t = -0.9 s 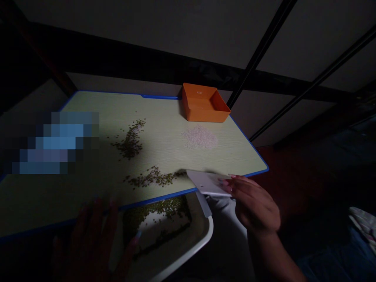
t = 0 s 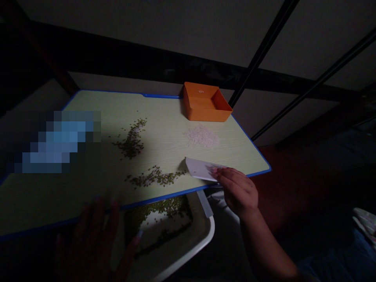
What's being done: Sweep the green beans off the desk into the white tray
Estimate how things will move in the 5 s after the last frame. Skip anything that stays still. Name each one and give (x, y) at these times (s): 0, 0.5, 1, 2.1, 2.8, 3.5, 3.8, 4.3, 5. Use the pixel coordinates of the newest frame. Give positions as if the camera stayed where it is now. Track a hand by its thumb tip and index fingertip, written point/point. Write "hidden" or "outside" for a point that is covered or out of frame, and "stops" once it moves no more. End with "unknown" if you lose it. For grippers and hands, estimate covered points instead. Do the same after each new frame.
white plastic scraper: (204, 170) (192, 155) (193, 179) (213, 168) (211, 180) (209, 195) (208, 188) (201, 153) (211, 164)
right hand: (223, 183)/(211, 176) (210, 165)/(196, 159) (217, 186)/(202, 186) (222, 154)/(219, 153) (220, 164)/(218, 163) (234, 211)/(220, 205) (232, 204)/(221, 197) (215, 166)/(204, 160) (222, 151)/(220, 148)

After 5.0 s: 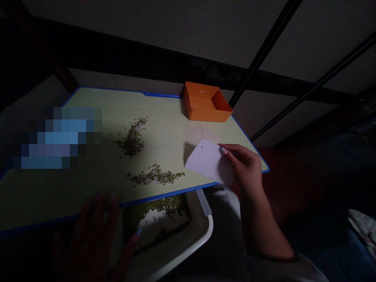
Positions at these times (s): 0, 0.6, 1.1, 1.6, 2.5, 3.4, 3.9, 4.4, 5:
white plastic scraper: (210, 163) (211, 167) (213, 176) (213, 171) (207, 177) (208, 176) (205, 175) (202, 179) (214, 194)
right hand: (222, 150)/(219, 148) (219, 153)/(217, 152) (221, 161)/(220, 159) (222, 157)/(220, 154) (218, 163)/(216, 161) (221, 162)/(216, 160) (217, 162)/(213, 160) (213, 164)/(209, 163) (242, 203)/(231, 201)

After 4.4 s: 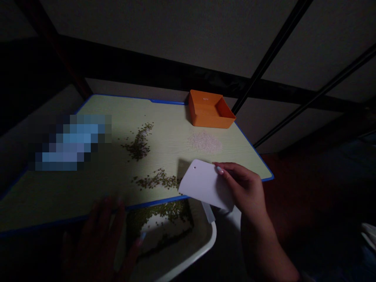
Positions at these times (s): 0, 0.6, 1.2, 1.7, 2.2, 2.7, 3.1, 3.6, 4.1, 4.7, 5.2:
white plastic scraper: (207, 184) (219, 200) (210, 194) (218, 194) (205, 194) (207, 183) (207, 162) (196, 175) (208, 182) (213, 169) (212, 175)
right hand: (218, 170)/(213, 168) (246, 209)/(235, 206) (230, 216)/(215, 206) (236, 214)/(223, 205) (223, 218)/(209, 208) (220, 203)/(211, 191) (220, 178)/(211, 168) (218, 185)/(207, 184) (233, 193)/(225, 190) (224, 157)/(221, 156) (223, 162)/(221, 161)

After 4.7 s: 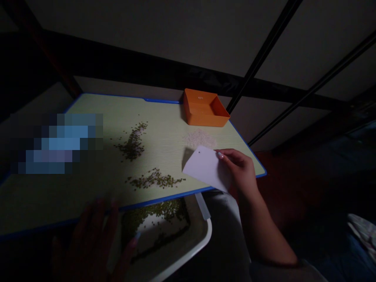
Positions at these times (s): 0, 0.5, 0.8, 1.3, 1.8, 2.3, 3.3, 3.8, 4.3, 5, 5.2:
white plastic scraper: (207, 168) (207, 173) (209, 177) (205, 186) (206, 183) (202, 178) (194, 189) (217, 169) (209, 161) (214, 174) (214, 174)
right hand: (218, 155)/(216, 154) (217, 160)/(216, 159) (220, 163)/(218, 162) (215, 170)/(212, 170) (218, 168)/(215, 168) (217, 168)/(214, 164) (215, 205)/(203, 197) (234, 172)/(233, 165) (219, 150)/(217, 149) (227, 162)/(225, 161) (226, 161)/(224, 160)

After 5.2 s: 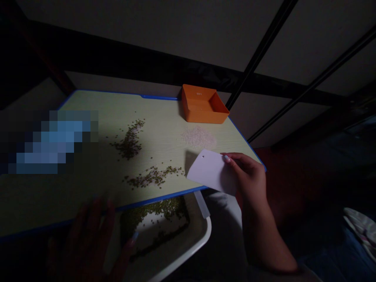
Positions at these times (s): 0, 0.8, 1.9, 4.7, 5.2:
white plastic scraper: (213, 172) (212, 168) (210, 172) (202, 161) (192, 179)
right hand: (225, 158)/(223, 158) (225, 155)/(224, 154) (223, 158)/(222, 156) (219, 171)/(208, 165) (215, 188)/(202, 185)

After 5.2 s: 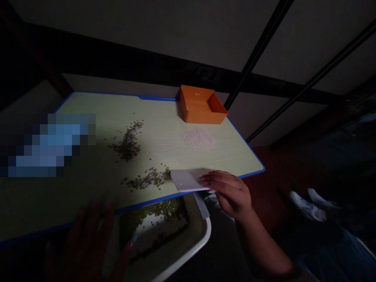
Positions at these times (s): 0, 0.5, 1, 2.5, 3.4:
white plastic scraper: (192, 180) (209, 179) (206, 181) (195, 170) (214, 168)
right hand: (215, 189)/(201, 186) (232, 195)/(226, 189) (228, 194)/(219, 188) (216, 180)/(205, 176) (227, 157)/(225, 156)

